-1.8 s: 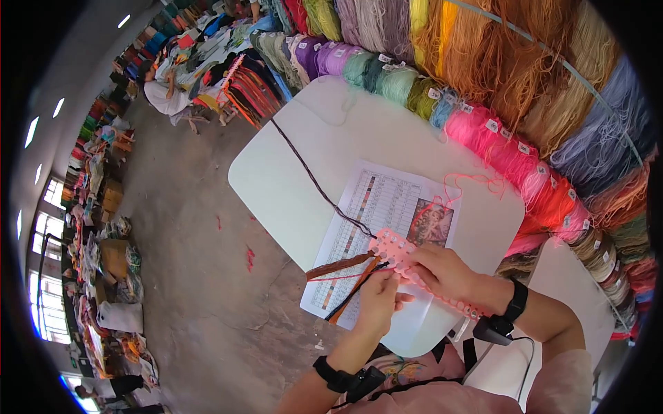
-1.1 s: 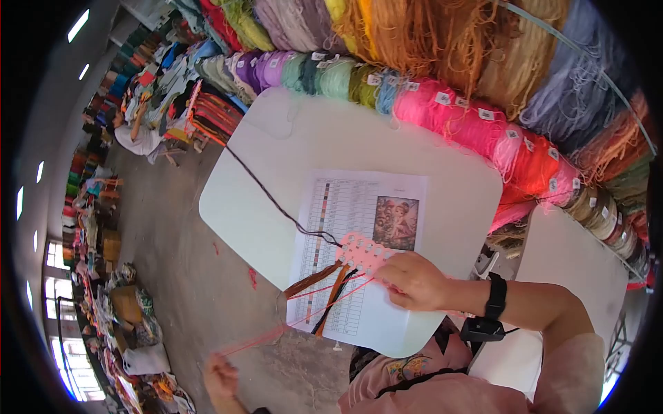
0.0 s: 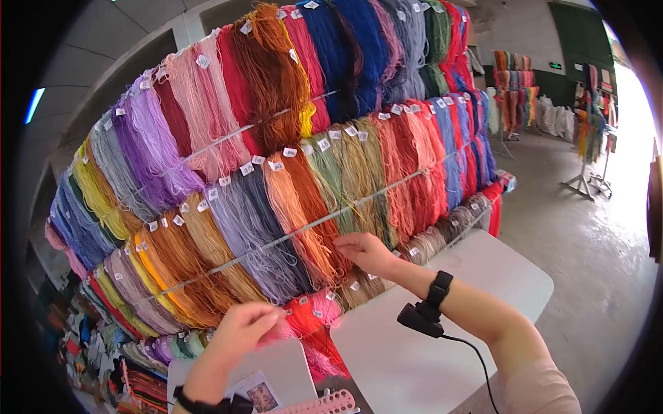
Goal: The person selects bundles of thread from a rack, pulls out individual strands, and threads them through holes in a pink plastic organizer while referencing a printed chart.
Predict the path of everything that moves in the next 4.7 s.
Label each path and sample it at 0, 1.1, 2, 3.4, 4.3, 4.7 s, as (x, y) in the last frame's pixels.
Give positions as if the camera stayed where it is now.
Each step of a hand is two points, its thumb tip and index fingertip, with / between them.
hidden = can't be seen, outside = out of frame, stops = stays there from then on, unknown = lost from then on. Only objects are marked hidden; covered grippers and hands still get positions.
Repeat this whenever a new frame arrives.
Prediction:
rust-orange thread strands: hidden (314, 188) (312, 185) (309, 188) (319, 182) (295, 185)
left hand: (274, 317)/(282, 321) (306, 182)/(310, 185) (299, 193)/(299, 184) (300, 183)/(305, 187) (313, 173)/(320, 179) (292, 198)/(297, 206)
right hand: (341, 250)/(334, 244) (325, 177)/(320, 180) (319, 183)/(316, 184) (313, 187)/(314, 185) (326, 181)/(324, 183) (308, 178)/(296, 180)

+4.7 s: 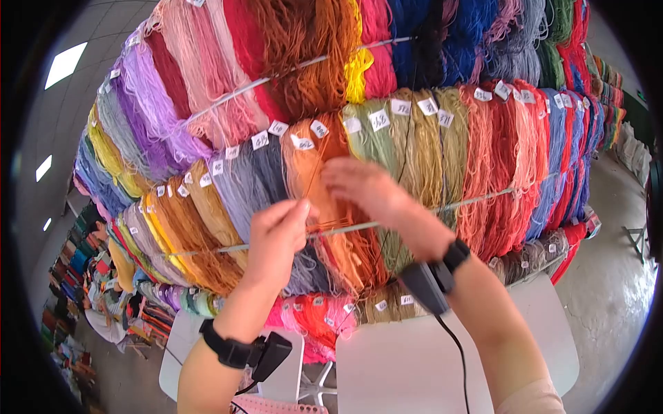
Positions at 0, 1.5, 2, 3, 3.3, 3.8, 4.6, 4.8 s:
pink plastic thread organizer: (275, 406) (275, 406) (275, 406) outside outside outside stops
rust-orange thread strands: (313, 186) outside (183, 365) (253, 375) (253, 378) (257, 389) outside outside
left hand: (304, 209)/(311, 222) outside outside outside/(243, 413) outside/(242, 413) outside outside outside

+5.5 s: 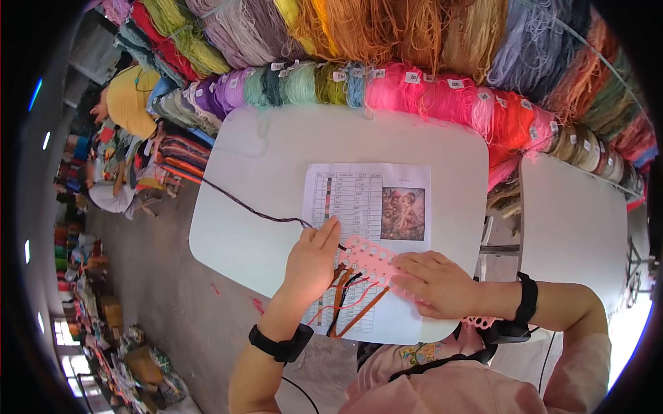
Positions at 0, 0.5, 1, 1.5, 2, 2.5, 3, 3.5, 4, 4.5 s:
left hand: (327, 254)/(336, 226) (325, 256)/(335, 228) (332, 246)/(335, 223) (625, 79)/(625, 77) unknown
right hand: (421, 307)/(401, 280) (419, 305)/(400, 278) (524, 237)/(522, 211) unknown

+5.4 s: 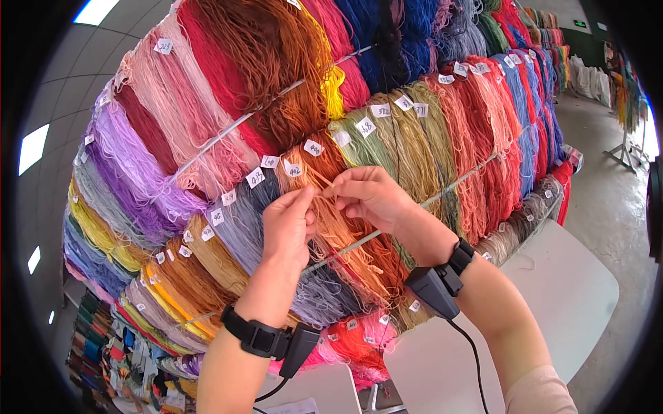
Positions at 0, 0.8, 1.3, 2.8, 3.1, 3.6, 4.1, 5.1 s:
peach thread strands: (316, 182) (242, 290) hidden outside outside outside outside outside
left hand: (310, 188)/(312, 189) (216, 377)/(224, 384) unknown
right hand: (337, 184)/(336, 187) (307, 194)/(298, 189) unknown

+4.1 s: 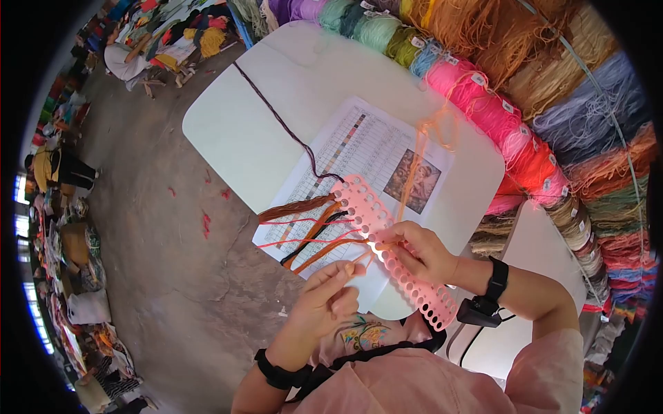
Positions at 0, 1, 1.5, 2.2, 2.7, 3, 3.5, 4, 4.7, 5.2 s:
pink plastic thread organizer: (392, 252) (393, 249) (391, 247) (396, 238) (403, 232) (414, 260) stops
peach thread strands: (408, 188) (328, 248) stops
left hand: (345, 268)/(358, 261) (245, 244)/(250, 230) (336, 173)/(354, 157) (323, 174)/(340, 156) (322, 150)/(328, 138) (586, 146)/(579, 137) unknown
right hand: (396, 252)/(389, 237) (398, 271)/(396, 237) (401, 273)/(405, 236) (388, 259)/(397, 227) (442, 243)/(452, 213) (587, 210)/(590, 197) (632, 200)/(632, 192) (630, 193)/(632, 187) (432, 7)/outside (61, 306)/(67, 302)

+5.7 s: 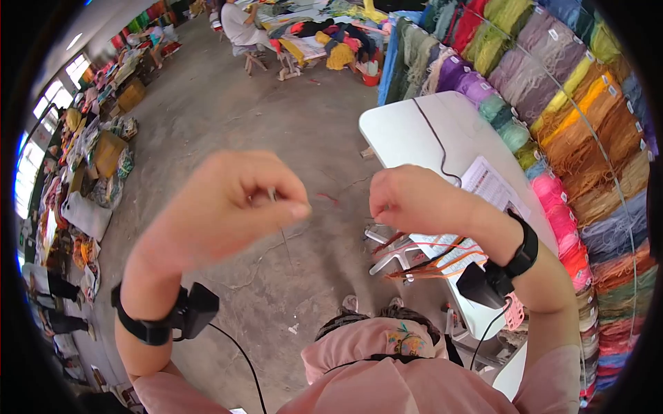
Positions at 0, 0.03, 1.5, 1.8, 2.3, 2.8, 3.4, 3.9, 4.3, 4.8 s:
pink plastic thread organizer: (513, 308) (513, 308) (513, 308) (513, 308) (501, 264) stops
gray thread strand: (282, 228) (298, 231) (536, 276) (538, 265) (540, 247) (541, 266) (502, 261) (501, 263) (506, 266) (502, 262)
left hand: (299, 212)/(292, 208) (317, 219)/(311, 212) (494, 297)/(493, 291) (498, 278)/(495, 271) (504, 274)/(498, 270) (496, 264)/(495, 265) (496, 263)/(495, 267) (494, 265)/(494, 269) (499, 267)/(497, 270) (494, 267)/(494, 265)
right hand: (378, 215)/(377, 213) (386, 217)/(382, 212) (578, 246)/(574, 246) (591, 235)/(588, 232) (508, 262)/(510, 259) (510, 260)/(511, 257) (509, 261)/(510, 257) (510, 261)/(510, 259) (510, 270)/(507, 265) (509, 264)/(508, 260)

